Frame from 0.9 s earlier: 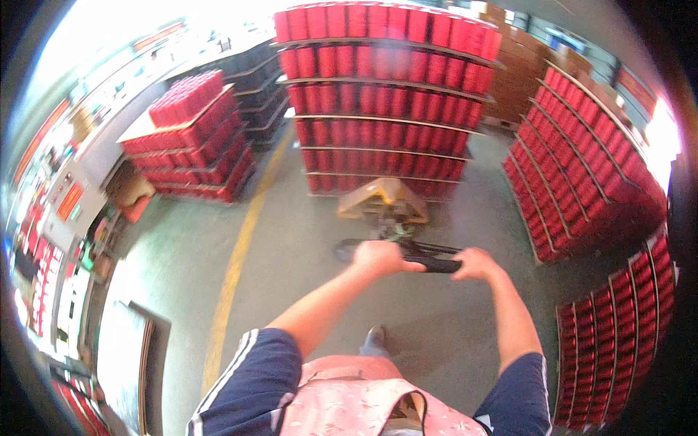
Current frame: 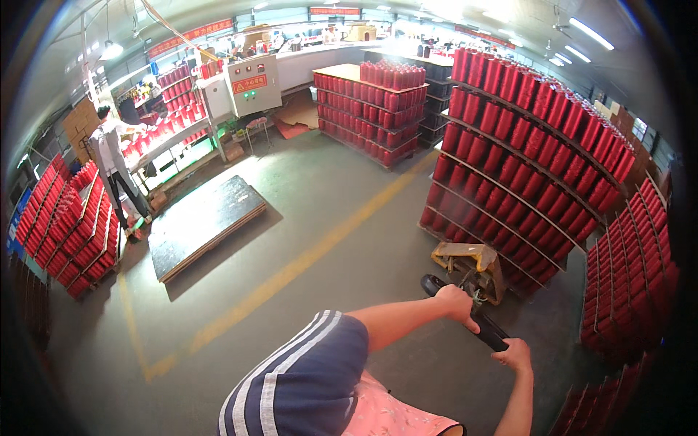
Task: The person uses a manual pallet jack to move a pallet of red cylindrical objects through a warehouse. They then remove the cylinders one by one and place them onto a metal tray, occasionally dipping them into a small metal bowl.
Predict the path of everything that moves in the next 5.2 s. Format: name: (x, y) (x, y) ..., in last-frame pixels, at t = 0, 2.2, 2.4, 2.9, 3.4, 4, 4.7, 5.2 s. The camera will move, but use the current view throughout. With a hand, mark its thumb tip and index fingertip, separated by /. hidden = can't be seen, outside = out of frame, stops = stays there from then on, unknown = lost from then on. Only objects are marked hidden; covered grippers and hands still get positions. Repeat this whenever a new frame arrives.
yellow manual pallet jack with black handle: (471, 281) (180, 405) (165, 374) (106, 403) (87, 389) (63, 365) hidden hidden
pallet stacked with tiers of red cylinders: (521, 174) (173, 361) (128, 284) (64, 358) hidden hidden hidden hidden
left hand: (476, 335)/(454, 313) (153, 409)/(154, 379) (136, 418)/(141, 393) unknown
right hand: (495, 356)/(501, 352) outside outside unknown

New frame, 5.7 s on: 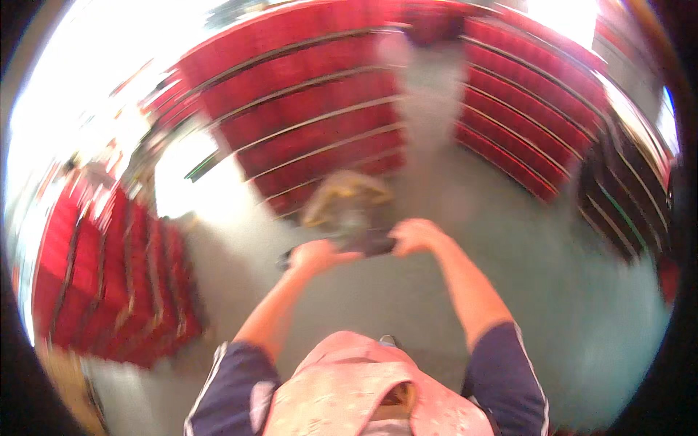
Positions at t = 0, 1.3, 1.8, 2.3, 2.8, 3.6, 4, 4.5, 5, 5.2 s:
yellow manual pallet jack with black handle: (347, 213) outside outside outside outside hidden hidden hidden hidden hidden
pallet stacked with tiers of red cylinders: (305, 109) outside outside outside outside hidden hidden hidden hidden hidden
left hand: (358, 258)/(325, 266) outside outside unknown
right hand: (400, 253)/(397, 245) outside outside unknown

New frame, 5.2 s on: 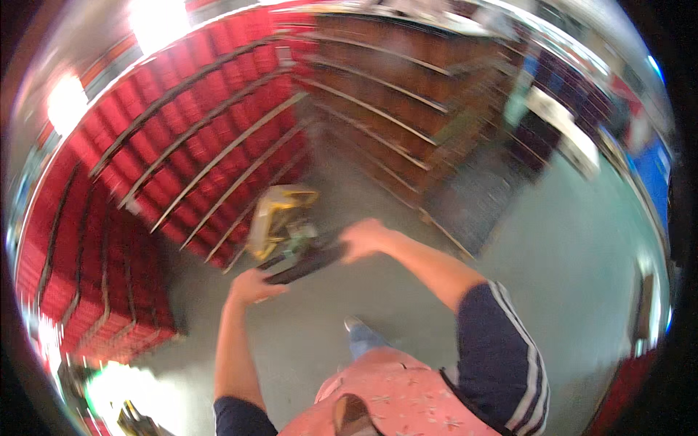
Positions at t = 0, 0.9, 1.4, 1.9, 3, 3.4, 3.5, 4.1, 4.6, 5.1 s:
yellow manual pallet jack with black handle: (289, 229) (380, 269) (435, 349) (488, 423) (591, 398) (610, 395) (614, 395) (631, 366) (646, 324) (652, 285)
pallet stacked with tiers of red cylinders: (207, 136) (279, 136) (339, 239) (479, 414) (630, 359) hidden hidden hidden hidden hidden
left hand: (288, 288)/(271, 290) (371, 373)/(349, 368) (434, 428)/(407, 427) outside unknown
right hand: (350, 262)/(354, 247) (453, 328)/(444, 308) (499, 375)/(496, 359) (534, 410)/(528, 400) (594, 425)/(590, 421) unknown

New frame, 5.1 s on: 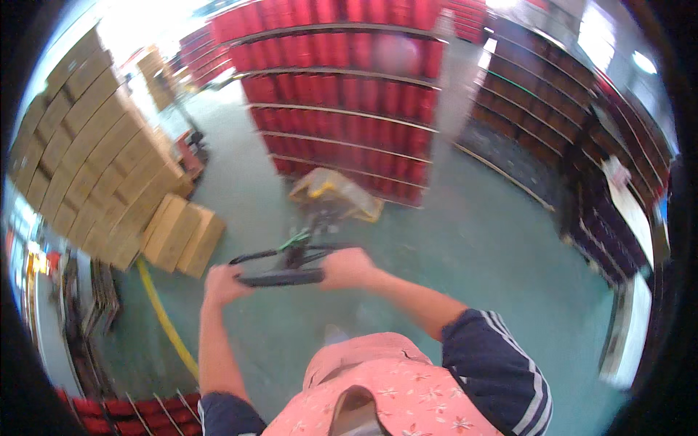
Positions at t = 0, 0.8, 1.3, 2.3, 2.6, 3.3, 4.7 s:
yellow manual pallet jack with black handle: (324, 211) (369, 348) (438, 427) outside hidden hidden hidden
pallet stacked with tiers of red cylinders: (340, 98) (364, 198) (492, 360) hidden hidden hidden hidden
left hand: (250, 289)/(238, 283) (355, 393)/(343, 385) outside outside unknown
right hand: (329, 285)/(338, 277) (440, 357)/(441, 339) (491, 416)/(490, 401) outside unknown

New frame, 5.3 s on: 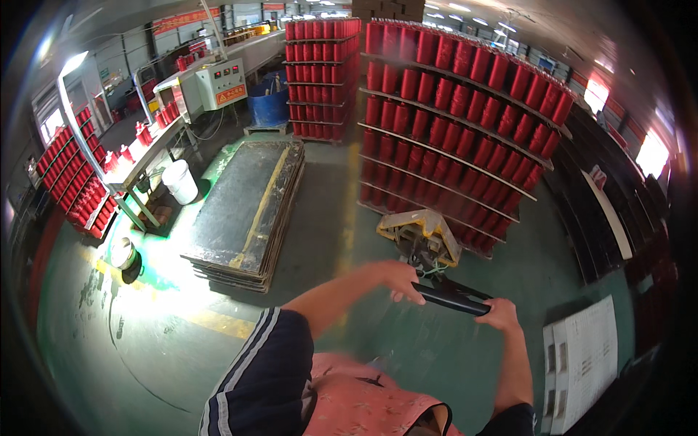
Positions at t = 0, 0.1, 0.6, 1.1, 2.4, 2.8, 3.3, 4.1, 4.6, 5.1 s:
yellow manual pallet jack with black handle: (422, 249) (415, 256) (398, 349) (335, 424) outside outside hidden hidden hidden hidden
pallet stacked with tiers of red cylinders: (453, 133) (448, 137) (455, 216) (387, 327) outside outside hidden hidden hidden hidden
left hand: (424, 303)/(405, 296) (419, 322)/(400, 311) (374, 424)/(359, 402) outside unknown
right hand: (479, 320)/(485, 311) (477, 337)/(484, 328) (445, 429)/(455, 418) outside unknown

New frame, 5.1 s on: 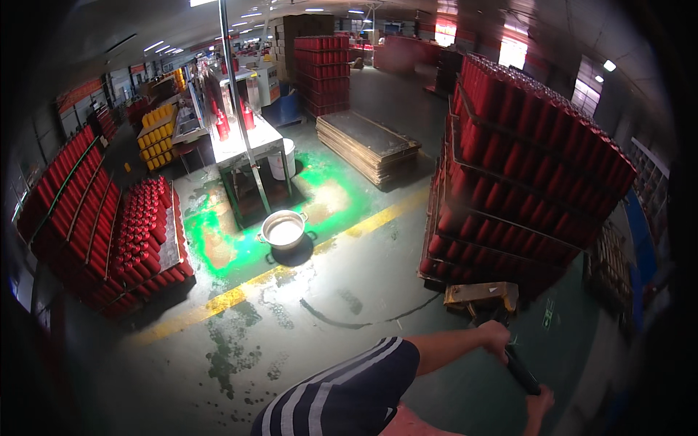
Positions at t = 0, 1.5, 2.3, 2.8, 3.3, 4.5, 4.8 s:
yellow manual pallet jack with black handle: (487, 312) outside outside hidden hidden hidden hidden
pallet stacked with tiers of red cylinders: (521, 185) (283, 387) (121, 416) hidden hidden hidden hidden
left hand: (500, 364)/(491, 351) outside outside unknown
right hand: (532, 396)/(540, 388) outside unknown

